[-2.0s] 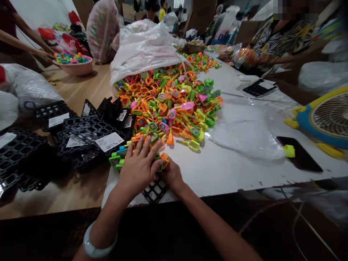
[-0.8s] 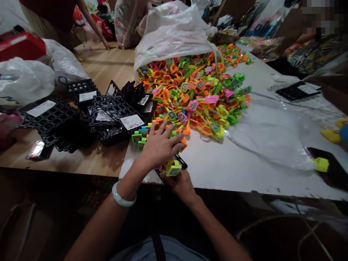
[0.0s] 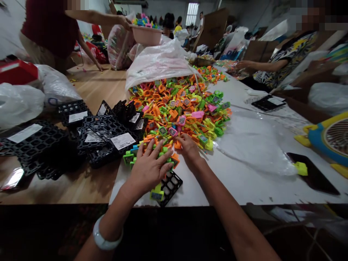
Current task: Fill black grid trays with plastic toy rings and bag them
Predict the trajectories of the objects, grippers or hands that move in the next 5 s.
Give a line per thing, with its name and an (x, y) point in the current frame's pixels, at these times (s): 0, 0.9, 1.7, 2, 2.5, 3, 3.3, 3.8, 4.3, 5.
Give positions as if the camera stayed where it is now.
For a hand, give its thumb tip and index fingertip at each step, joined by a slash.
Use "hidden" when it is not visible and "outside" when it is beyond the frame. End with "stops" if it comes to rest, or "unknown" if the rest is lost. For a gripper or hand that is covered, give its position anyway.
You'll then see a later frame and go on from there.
orange toy ring: (178, 144) (168, 185) (167, 186) (167, 186) hidden hidden hidden hidden hidden hidden
orange toy ring: hidden hidden (188, 167) (176, 180) (172, 182) hidden hidden hidden hidden hidden
orange toy ring: hidden hidden hidden hidden hidden (195, 154) (182, 172) hidden hidden hidden
left hand: (172, 163)/(173, 150) (173, 166)/(173, 151) (172, 166)/(173, 151) (172, 165)/(173, 151) (174, 168)/(173, 151) (179, 166)/(177, 150) (178, 166)/(177, 150) (182, 167)/(182, 151) stops
right hand: (180, 146)/(175, 140) (163, 189)/(157, 187) (176, 181)/(178, 175) (165, 182)/(165, 180) (179, 167)/(178, 168) (184, 165)/(185, 162) (171, 178)/(172, 177) (188, 164)/(183, 160) (198, 161)/(194, 156) (177, 171)/(178, 168)

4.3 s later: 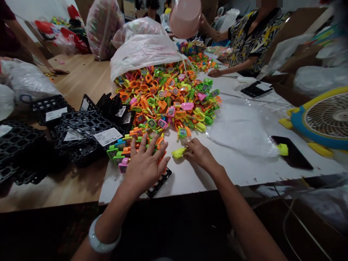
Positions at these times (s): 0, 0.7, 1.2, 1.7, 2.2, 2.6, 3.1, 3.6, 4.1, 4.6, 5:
yellow toy ring: (178, 153) (177, 154) (168, 165) (168, 161) stops
green toy ring: (183, 133) (183, 133) (183, 133) (179, 139) (170, 135) (173, 132) (186, 131) (180, 164) (164, 184) (154, 190) (151, 191)
right hand: (187, 152)/(184, 148) (166, 164)/(167, 161) (168, 165)/(167, 165) (183, 139)/(174, 132) (177, 135)/(172, 132) (177, 136)/(176, 133) (179, 132)/(183, 132) (171, 173)/(171, 169) (156, 190)/(155, 189) (155, 191)/(151, 181) (155, 193)/(149, 186)

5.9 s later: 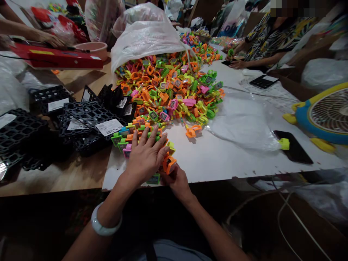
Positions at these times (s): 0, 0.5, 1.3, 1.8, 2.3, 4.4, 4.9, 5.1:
black grid tray: (146, 158) (145, 155) (146, 157) (145, 155) (146, 155) (142, 150) (145, 156) (144, 155)
orange toy ring: (169, 164) (163, 171) (162, 171) hidden hidden hidden hidden hidden
orange toy ring: (190, 133) (190, 133) (189, 142) (168, 166) (169, 167) hidden hidden hidden
orange toy ring: (197, 130) (197, 130) (197, 130) (197, 130) (198, 128) hidden (174, 161) (176, 160)
left hand: (167, 148)/(167, 134) (174, 154)/(167, 135) (170, 151)/(168, 136) (172, 153)/(168, 135) (172, 153)/(168, 136) (172, 154)/(173, 137) (176, 170)/(171, 137) (175, 171)/(170, 137)
right hand: (159, 172)/(162, 168) (160, 175)/(154, 168) (178, 148)/(177, 148) (163, 169)/(155, 165) (199, 130)/(196, 127) (162, 148)/(167, 134) (168, 170)/(167, 172) (166, 167)/(163, 169)

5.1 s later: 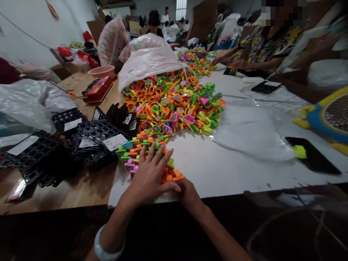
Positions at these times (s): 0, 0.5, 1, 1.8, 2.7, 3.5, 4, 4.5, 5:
black grid tray: (148, 170) (147, 167) (145, 165) (146, 166) (147, 165) (145, 167) (151, 169) (157, 170) (158, 168)
clear plastic bag: (253, 130) (253, 130) (253, 130) (253, 130) (253, 130) (253, 130) (253, 130) (255, 128) (242, 151)
pink toy ring: (189, 120) (189, 120) (184, 122) (185, 135) (183, 171) (177, 176) (187, 184) stops
left hand: (179, 186)/(172, 151) (181, 168)/(180, 158) (179, 166)/(180, 157) (178, 166)/(179, 157) (181, 168)/(180, 152) (177, 167)/(180, 153) unknown
right hand: (171, 182)/(167, 183) (169, 178)/(164, 176) (187, 131)/(186, 122) (185, 128)/(182, 129) (173, 172)/(169, 171) (170, 175)/(168, 175) (215, 152)/(212, 151) (234, 135)/(236, 141) (240, 143)/(242, 154)

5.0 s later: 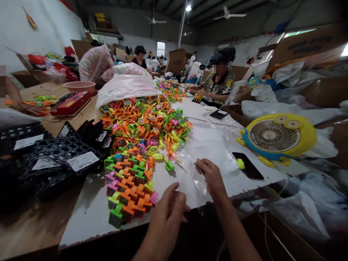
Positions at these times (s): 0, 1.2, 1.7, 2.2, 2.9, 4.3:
black grid tray: (129, 188) (129, 188) (129, 188) (129, 188) (129, 195) (137, 212)
clear plastic bag: (197, 165) (199, 225) (178, 186) (118, 95) (117, 143) (123, 164)
left hand: (180, 192)/(178, 184) (183, 187)/(184, 192) (159, 165)/(157, 173) (78, 92)/(87, 79) (104, 180)/(110, 169) (111, 206)/(114, 201)
right hand: (196, 159)/(199, 168) (215, 217)/(207, 212) (200, 183)/(198, 174) (145, 84)/(144, 71) (144, 162)/(139, 156) (147, 188)/(148, 184)

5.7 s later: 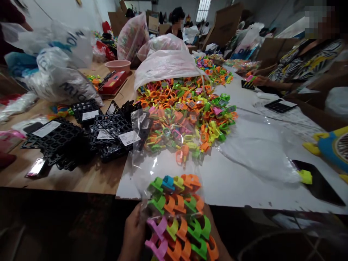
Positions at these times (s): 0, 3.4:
left hand: (151, 206)/(153, 205) outside

